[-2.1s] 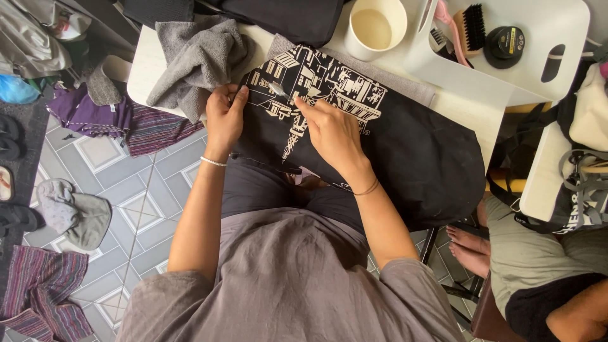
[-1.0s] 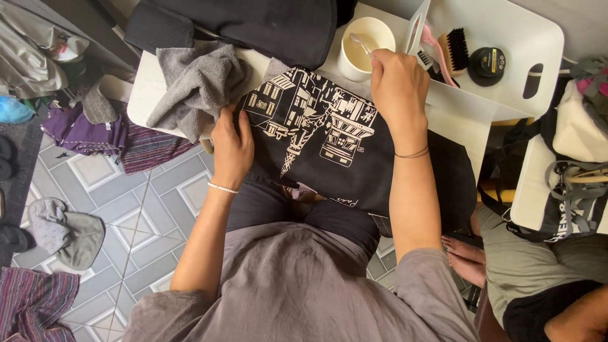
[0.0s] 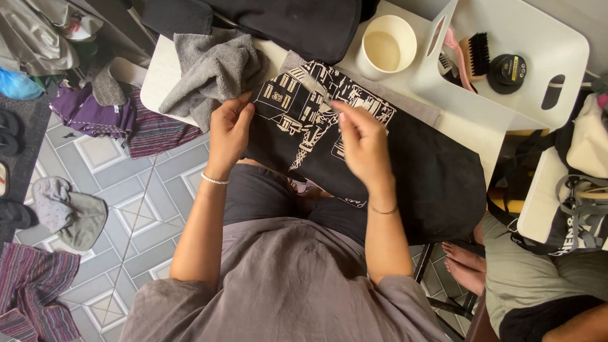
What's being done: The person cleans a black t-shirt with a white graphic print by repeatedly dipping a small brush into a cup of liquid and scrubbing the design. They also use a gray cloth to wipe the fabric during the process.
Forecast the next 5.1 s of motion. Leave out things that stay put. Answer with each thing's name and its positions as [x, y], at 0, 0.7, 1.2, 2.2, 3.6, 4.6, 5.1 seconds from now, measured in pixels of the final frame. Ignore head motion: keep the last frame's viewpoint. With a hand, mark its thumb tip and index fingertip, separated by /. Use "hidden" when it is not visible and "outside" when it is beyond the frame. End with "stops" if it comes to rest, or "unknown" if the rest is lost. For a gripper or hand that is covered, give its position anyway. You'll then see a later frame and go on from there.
small clear toothbrush: [321, 93] [287, 106] [283, 107] [280, 111] [300, 107] [273, 122] [297, 116]
left hand: [248, 110]/[252, 97] [254, 116]/[256, 95] [252, 119]/[256, 97] [234, 123]/[256, 95] [232, 121]/[258, 93] [228, 115]/[260, 93] [228, 114]/[261, 92]
right hand: [343, 117]/[330, 104] [308, 131]/[298, 114] [306, 130]/[294, 115] [309, 133]/[295, 120] [324, 131]/[312, 115] [304, 139]/[288, 125] [320, 138]/[308, 123]

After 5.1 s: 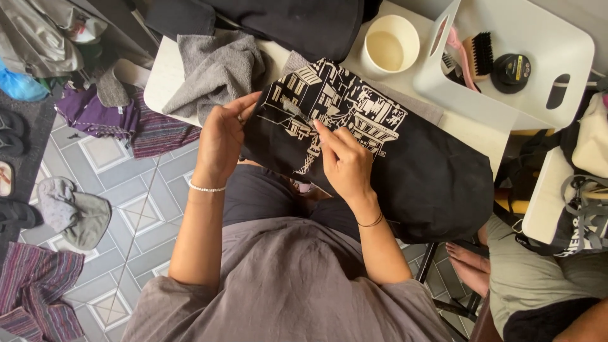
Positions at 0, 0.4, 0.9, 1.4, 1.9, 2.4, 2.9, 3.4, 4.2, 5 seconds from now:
small clear toothbrush: [301, 115] [303, 123] [311, 107] [317, 102] [301, 105] [308, 106] [319, 96] [314, 93] [325, 88] [312, 103]
left hand: [231, 113]/[264, 90] [232, 109]/[263, 88] [233, 106]/[265, 86] [247, 104]/[269, 93] [255, 101]/[271, 99] [261, 100]/[275, 92] [255, 117]/[278, 93] [254, 117]/[279, 90] [252, 117]/[279, 92] [266, 109]/[281, 90]
right hand: [324, 137]/[311, 122] [323, 145]/[314, 129] [329, 134]/[321, 117] [331, 128]/[324, 111] [321, 133]/[312, 116] [324, 132]/[317, 115] [334, 126]/[328, 108] [330, 122]/[324, 104] [338, 119]/[331, 100] [328, 132]/[322, 115]

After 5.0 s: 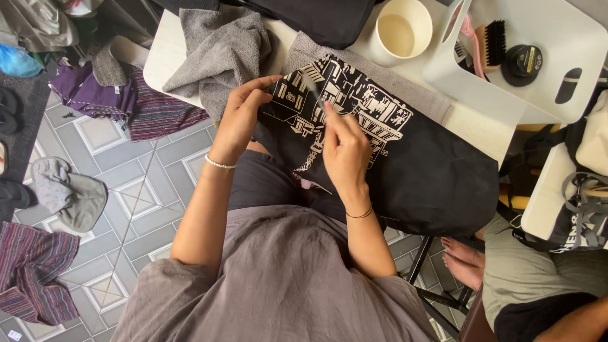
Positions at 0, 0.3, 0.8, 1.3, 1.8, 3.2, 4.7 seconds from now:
small clear toothbrush: [315, 91] [317, 89] [316, 83] [299, 88] [301, 94] [299, 90] [316, 113]
left hand: [267, 97]/[283, 76] [259, 93]/[272, 70] [257, 89]/[272, 67] [252, 88]/[269, 68] [250, 88]/[267, 72] [253, 88]/[261, 71] [292, 117]/[280, 66]
right hand: [331, 121]/[325, 104] [332, 120]/[326, 102] [331, 112]/[324, 93] [320, 115]/[309, 99] [321, 121]/[311, 106] [320, 115]/[309, 100] [338, 135]/[324, 121]

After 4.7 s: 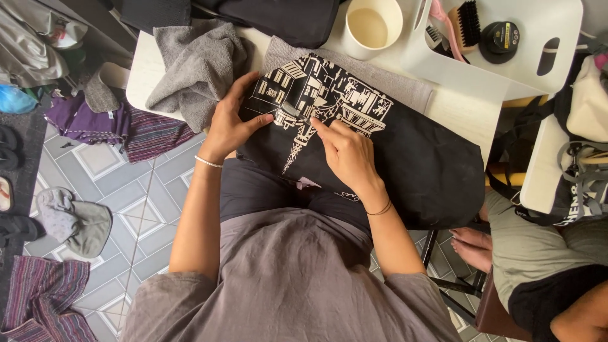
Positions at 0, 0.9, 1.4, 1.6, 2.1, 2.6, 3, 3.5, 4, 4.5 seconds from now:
small clear toothbrush: [299, 113] [312, 73] [321, 66] [315, 97] [319, 110] [377, 24] [365, 29] [372, 35] [344, 98] [326, 110]
right hand: [324, 133]/[308, 120] [333, 98]/[322, 81] [338, 91]/[331, 74] [333, 122]/[324, 105] [337, 133]/[328, 118] [389, 40]/[390, 40] [373, 35]/[375, 43] [387, 38]/[383, 40] [361, 118]/[351, 105] [346, 136]/[332, 118]

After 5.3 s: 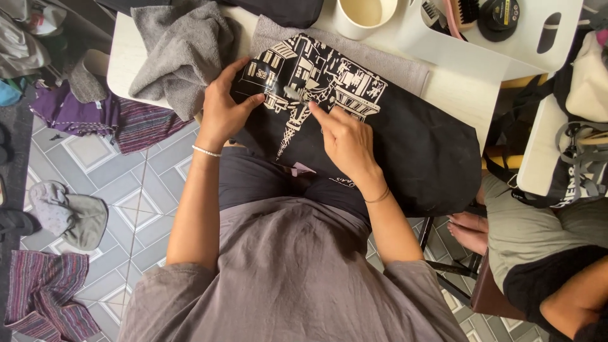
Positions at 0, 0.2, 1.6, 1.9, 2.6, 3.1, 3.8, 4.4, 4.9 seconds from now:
small clear toothbrush: [300, 99] [306, 88] [276, 116] [281, 95] [256, 103] [259, 88] [251, 103] [272, 96] [286, 103]
left hand: [261, 102]/[246, 60] [265, 99]/[250, 59] [232, 85]/[243, 105] [230, 87]/[238, 108] [248, 118]/[248, 104] [250, 122]/[247, 104] [254, 125]/[251, 104] [259, 122]/[256, 95] [256, 112]/[253, 93]
right hand: [326, 119]/[309, 104] [332, 111]/[315, 95] [308, 126]/[285, 116] [310, 117]/[287, 104] [291, 118]/[267, 106] [292, 104]/[268, 89] [284, 115]/[261, 106] [305, 112]/[283, 100] [315, 120]/[295, 107]

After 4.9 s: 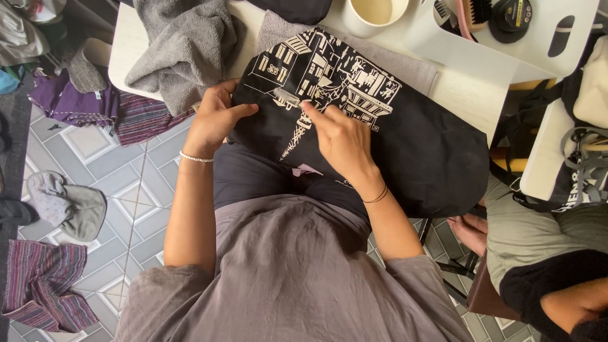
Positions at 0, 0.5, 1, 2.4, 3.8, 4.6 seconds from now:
small clear toothbrush: [292, 100] [303, 101] [309, 121] [304, 77] [297, 60] [286, 62]
left hand: [260, 108]/[258, 88] [253, 93]/[255, 84] [252, 84]/[253, 79] stops
right hand: [320, 118]/[301, 105] [333, 120]/[313, 106] [337, 136]/[317, 124] [326, 103]/[312, 84] [317, 88]/[306, 65] [296, 98]/[291, 70]

